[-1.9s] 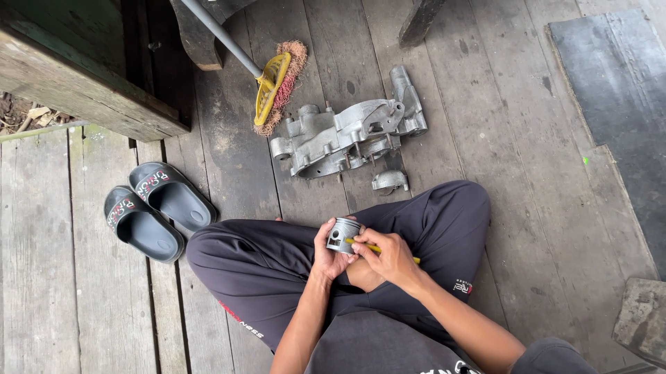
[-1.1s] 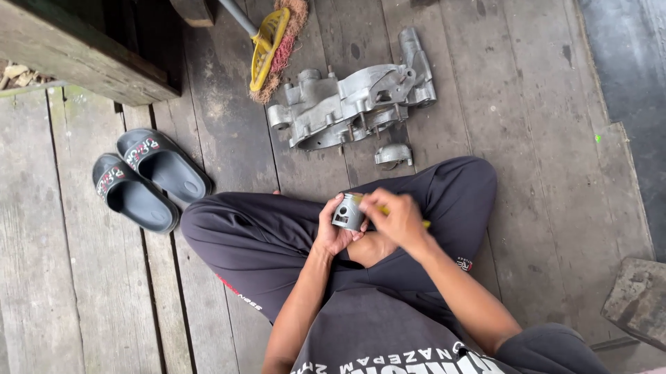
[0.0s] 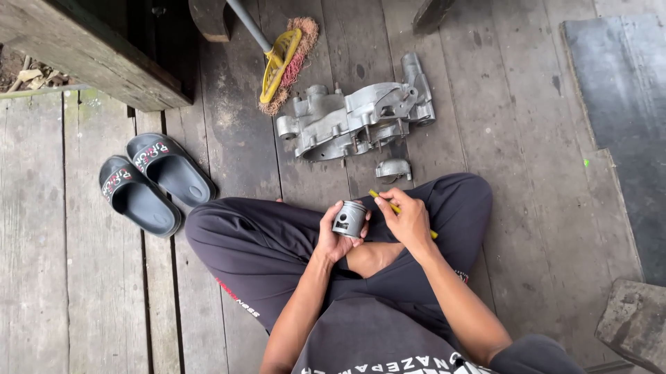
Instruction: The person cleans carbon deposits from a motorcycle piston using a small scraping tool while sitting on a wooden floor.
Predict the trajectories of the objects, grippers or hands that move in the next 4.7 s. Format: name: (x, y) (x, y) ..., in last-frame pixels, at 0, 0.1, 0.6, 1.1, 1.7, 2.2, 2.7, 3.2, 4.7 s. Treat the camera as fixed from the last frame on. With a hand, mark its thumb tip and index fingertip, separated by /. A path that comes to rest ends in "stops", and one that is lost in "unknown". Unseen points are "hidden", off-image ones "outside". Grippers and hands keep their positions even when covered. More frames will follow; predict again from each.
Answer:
yellow scraping tool: (401, 212) (389, 222) (381, 218) (375, 227) (372, 228) (382, 242) (385, 235) (385, 236) (390, 241)
left hand: (339, 199)/(362, 199) (341, 201)/(363, 202) (339, 200)/(361, 200) (334, 199)/(358, 203) (333, 200)/(358, 205) (333, 204)/(357, 206) (339, 208)/(363, 207) (349, 212)/(363, 208) (350, 204)/(369, 209)
right hand: (376, 208)/(376, 204) (370, 212)/(370, 207) (371, 211)/(369, 206) (362, 215)/(357, 202) (361, 218)/(357, 207) (365, 220)/(357, 206) (370, 217)/(363, 213) (376, 227)/(372, 212) (367, 238)/(365, 206)

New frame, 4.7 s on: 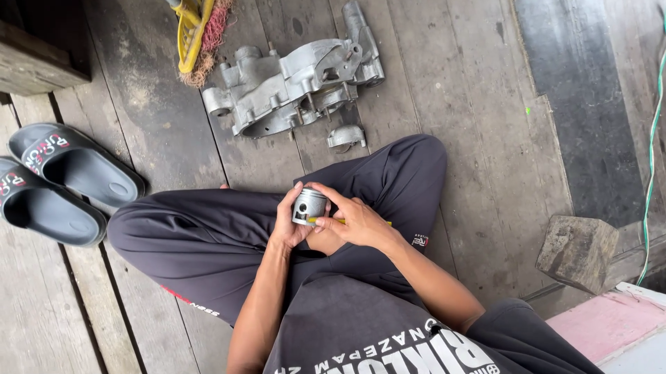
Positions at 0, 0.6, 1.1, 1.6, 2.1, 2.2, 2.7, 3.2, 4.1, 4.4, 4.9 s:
yellow scraping tool: (343, 221) (344, 205) (337, 214) (344, 215) (344, 210) (343, 210) (344, 211) (345, 219) (342, 211) (348, 217) (342, 209)
left hand: (296, 182)/(317, 184) (300, 185)/(323, 192) (298, 188)/(322, 190) (301, 195)/(322, 195) stops
right hand: (319, 223)/(312, 187) (322, 195)/(319, 187) (320, 211)/(307, 193) (324, 209)/(313, 201) (322, 204)/(312, 199) (323, 204)/(313, 199) (330, 202)/(319, 195) stops

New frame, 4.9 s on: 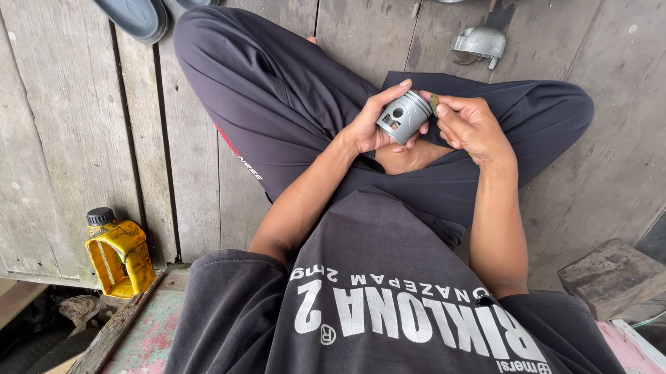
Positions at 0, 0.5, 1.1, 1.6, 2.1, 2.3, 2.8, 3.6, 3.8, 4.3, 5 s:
silver motorcycle piston: (404, 116) (403, 117) (401, 118) (403, 118) (401, 108) (403, 109) (398, 103) (392, 100) (391, 105) (389, 111) (389, 104)
yellow scraping tool: (446, 125) (446, 124) (446, 124) (446, 123) (450, 138) (435, 134) (434, 133) (429, 133) (440, 119) (442, 126) (431, 133)
left hand: (403, 79)/(428, 97) (403, 82)/(428, 98) (401, 80)/(426, 101) (404, 80)/(426, 104) (398, 70)/(427, 91) (404, 74)/(426, 85) (397, 69)/(420, 78) (391, 70)/(416, 80) stops
right hand: (438, 107)/(425, 91) (436, 111)/(424, 94) (435, 110)/(422, 96) (437, 109)/(423, 98) (451, 105)/(438, 91) (422, 115)/(423, 110) (422, 114)/(424, 111) (417, 118)/(420, 115) (428, 103)/(431, 101) (428, 115)/(432, 111) (418, 116)/(422, 114)

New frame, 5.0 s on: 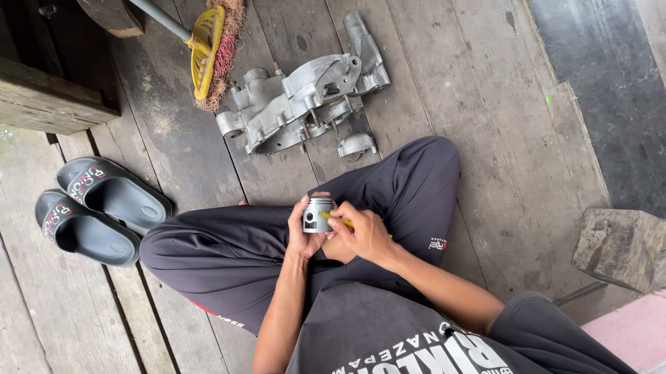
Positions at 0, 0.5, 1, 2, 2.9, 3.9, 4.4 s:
yellow scraping tool: (349, 222) (348, 218) (349, 222) (347, 222) (349, 208) (349, 219) (353, 208)

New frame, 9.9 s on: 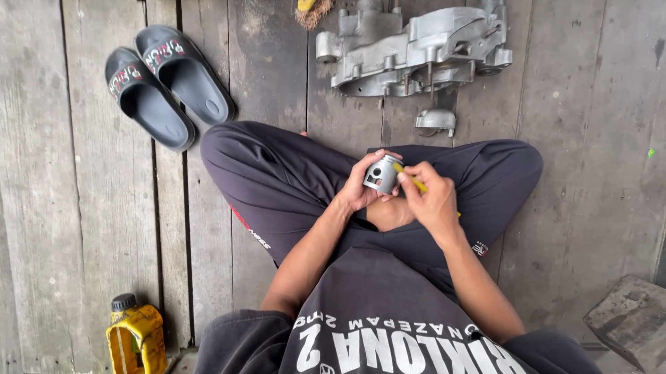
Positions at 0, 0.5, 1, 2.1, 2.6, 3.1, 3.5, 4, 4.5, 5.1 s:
yellow scraping tool: (421, 187) (416, 196) (411, 202) (416, 195) (418, 192) (417, 187) (418, 187) (427, 184) (431, 176) (439, 192)
right hand: (396, 185)/(397, 180) (395, 188)/(396, 184) (392, 190)/(394, 189) (394, 183)/(396, 183) (396, 181)/(397, 179) (398, 175)/(399, 172) (399, 177)/(400, 175) (406, 175)/(406, 172) (407, 165)/(406, 170) (419, 179)/(420, 184)

